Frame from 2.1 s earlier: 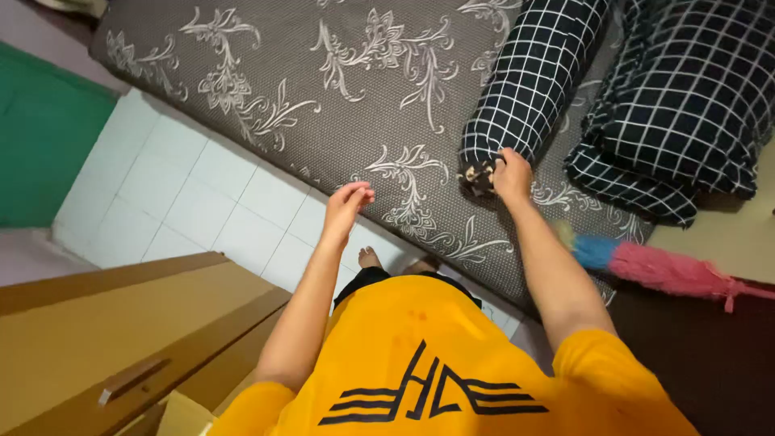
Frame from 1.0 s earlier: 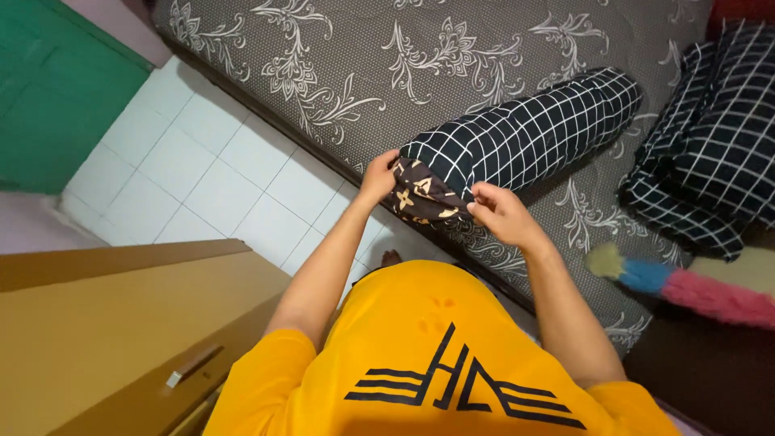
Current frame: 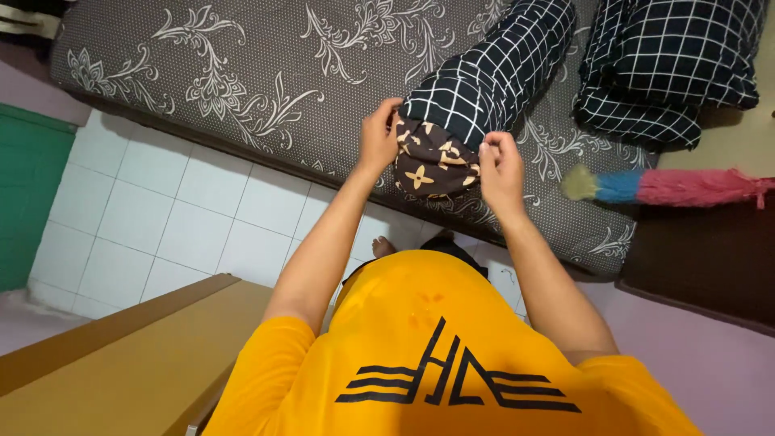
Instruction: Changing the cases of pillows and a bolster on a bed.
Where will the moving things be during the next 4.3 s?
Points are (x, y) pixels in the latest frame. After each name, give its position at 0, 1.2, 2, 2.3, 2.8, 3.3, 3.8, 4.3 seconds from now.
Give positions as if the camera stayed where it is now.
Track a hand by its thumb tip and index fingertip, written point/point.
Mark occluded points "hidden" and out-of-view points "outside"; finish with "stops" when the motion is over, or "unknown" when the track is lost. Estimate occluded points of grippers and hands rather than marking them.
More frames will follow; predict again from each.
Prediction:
brown monogram bolster: (434, 157) (478, 157) (488, 145) (506, 125) (456, 119) (448, 150) (453, 192) (465, 198)
black checked bolster case: (496, 73) (548, 71) (532, 54) (538, 48) (524, 54) (529, 86) (539, 99) (549, 94)
left hand: (398, 113)/(401, 100) (488, 108)/(491, 97) (463, 100)/(467, 90) (458, 152)/(453, 117) (439, 154)/(431, 132) (424, 104)/(422, 97) (442, 177)/(441, 144) (446, 170)/(468, 139)
right hand: (484, 147)/(484, 145) (506, 175)/(500, 158) (500, 164)/(505, 158) (541, 114)/(541, 112) (489, 114)/(482, 121) (466, 170)/(460, 170) (457, 194)/(451, 189) (499, 170)/(511, 147)

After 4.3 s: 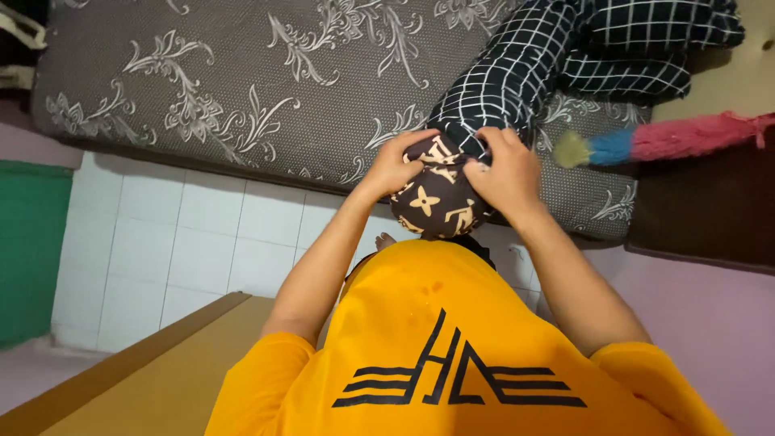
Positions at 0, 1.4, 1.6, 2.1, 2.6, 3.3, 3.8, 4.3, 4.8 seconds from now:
brown monogram bolster: (438, 190) (426, 165) (411, 186) (395, 179) (414, 162) (409, 167) (419, 178) (411, 192) (416, 179)
black checked bolster case: (506, 75) (521, 80) (506, 84) (489, 87) (495, 63) (484, 63) (468, 68) (477, 54) (471, 63)
left hand: (418, 164)/(435, 131) (430, 202)/(430, 199) (393, 163)/(412, 154) (378, 148)/(387, 142) (384, 143)/(386, 104) (410, 130)/(401, 125) (398, 156)/(396, 148) (413, 167)/(411, 158) (387, 198)/(392, 182)
right hand: (466, 158)/(475, 133) (455, 116)/(454, 103) (446, 156)/(441, 130) (445, 195)/(447, 148) (475, 143)/(477, 128) (445, 149)/(438, 117) (498, 142)/(494, 116) (448, 129)/(436, 101) (481, 96)/(478, 84)

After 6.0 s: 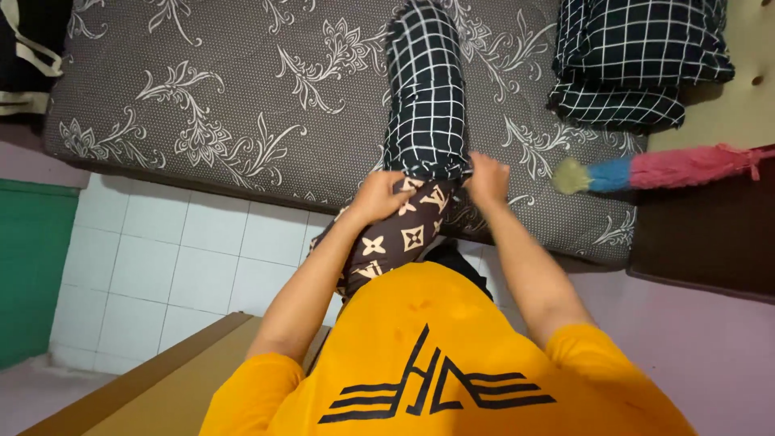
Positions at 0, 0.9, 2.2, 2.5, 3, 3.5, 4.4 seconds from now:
brown monogram bolster: (394, 233) (366, 221) (374, 220) (365, 233) (374, 225) (397, 243) (381, 241)
black checked bolster case: (426, 97) (460, 103) (422, 89) (442, 105) (421, 104) (417, 113) (418, 118)
left hand: (414, 193)/(410, 183) (413, 201)/(420, 189) (380, 184)/(358, 156) (390, 192)/(369, 176) (393, 163)/(389, 156) (422, 219)/(417, 202) (430, 223)/(427, 214)
right hand: (468, 178)/(472, 147) (447, 133)/(442, 121) (408, 145)/(410, 139) (400, 164)/(396, 143) (427, 205)/(442, 163) (485, 151)/(480, 145) (459, 154)/(449, 141)

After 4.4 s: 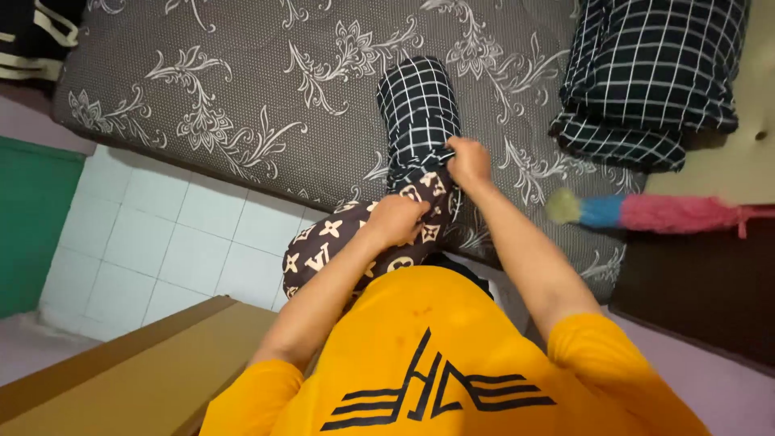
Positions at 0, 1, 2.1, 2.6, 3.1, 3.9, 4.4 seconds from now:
brown monogram bolster: (369, 236) (414, 221) (425, 216) (432, 207) (424, 198) (425, 196) (428, 176)
black checked bolster case: (419, 119) (478, 112) (455, 72) (462, 67) (497, 71) (444, 65) (441, 43)
left hand: (420, 223)/(418, 214) (409, 192)/(399, 179) (466, 166)/(459, 158) (452, 164)/(445, 155) (480, 171)/(473, 159) (471, 170)/(470, 161) (427, 150)/(425, 140)
right hand: (455, 158)/(447, 144) (487, 157)/(487, 141) (507, 132)/(504, 112) (494, 107)/(489, 80) (491, 87)/(485, 82) (500, 133)/(500, 120) (508, 112)/(484, 110)

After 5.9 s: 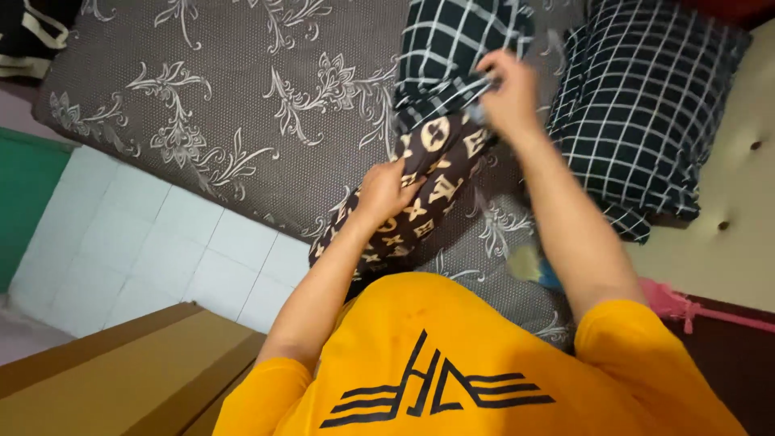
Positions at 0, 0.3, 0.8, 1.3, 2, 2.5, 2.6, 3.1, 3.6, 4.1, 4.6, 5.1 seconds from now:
brown monogram bolster: (412, 188) (405, 208) (417, 182) (407, 178) (414, 184) (364, 187) (364, 196) (386, 202) (395, 200) (367, 180) (290, 137) (233, 103)
black checked bolster case: (458, 55) (468, 71) (464, 74) (487, 52) (478, 40) (470, 84) (464, 88) (445, 86) (421, 101) (508, 142) (428, 191) (381, 160)
left hand: (423, 182)/(409, 172) (436, 189)/(415, 187) (432, 198)/(420, 195) (416, 174)/(414, 163) (403, 197)/(399, 191) (429, 183)/(378, 125) (419, 176)/(384, 136) (437, 201)/(424, 200) (427, 224)/(410, 226) (364, 213)/(361, 207) (291, 138)/(284, 142) (226, 102)/(217, 103)
right hand: (481, 88)/(476, 74) (450, 150)/(442, 119) (485, 67)/(481, 63) (484, 143)/(507, 114) (537, 86)/(539, 58) (463, 137)/(461, 124) (454, 149)/(455, 130) (503, 94)/(498, 81) (479, 84)/(471, 70) (503, 140)/(506, 134) (451, 168)/(460, 154) (395, 162)/(407, 141)

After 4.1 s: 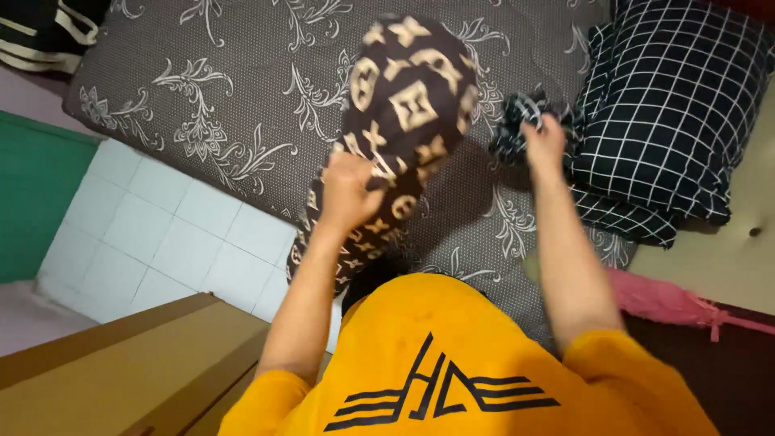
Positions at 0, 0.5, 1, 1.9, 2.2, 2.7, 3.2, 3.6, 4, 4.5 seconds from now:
brown monogram bolster: (385, 151) (312, 102) (256, 65) (291, 32) (292, 36) (280, 37) outside outside outside outside
black checked bolster case: (527, 127) (442, 173) (398, 137) (375, 154) (377, 159) (382, 159) (373, 153) (349, 129) (350, 137) (346, 142)
left hand: (381, 184)/(378, 178) (313, 103)/(306, 107) (249, 64)/(240, 64) (270, 111)/(244, 80) (252, 129)/(213, 144) (236, 117)/(242, 109) outside outside (184, 8)/outside (190, 67)/(174, 69)
right hand: (521, 125)/(525, 119) (467, 150)/(478, 137) (411, 140)/(426, 119) (393, 154)/(405, 137) (397, 157)/(407, 141) (402, 154)/(412, 135) (394, 149)/(405, 132) (368, 134)/(381, 115) (368, 135)/(379, 117) (373, 134)/(385, 113)

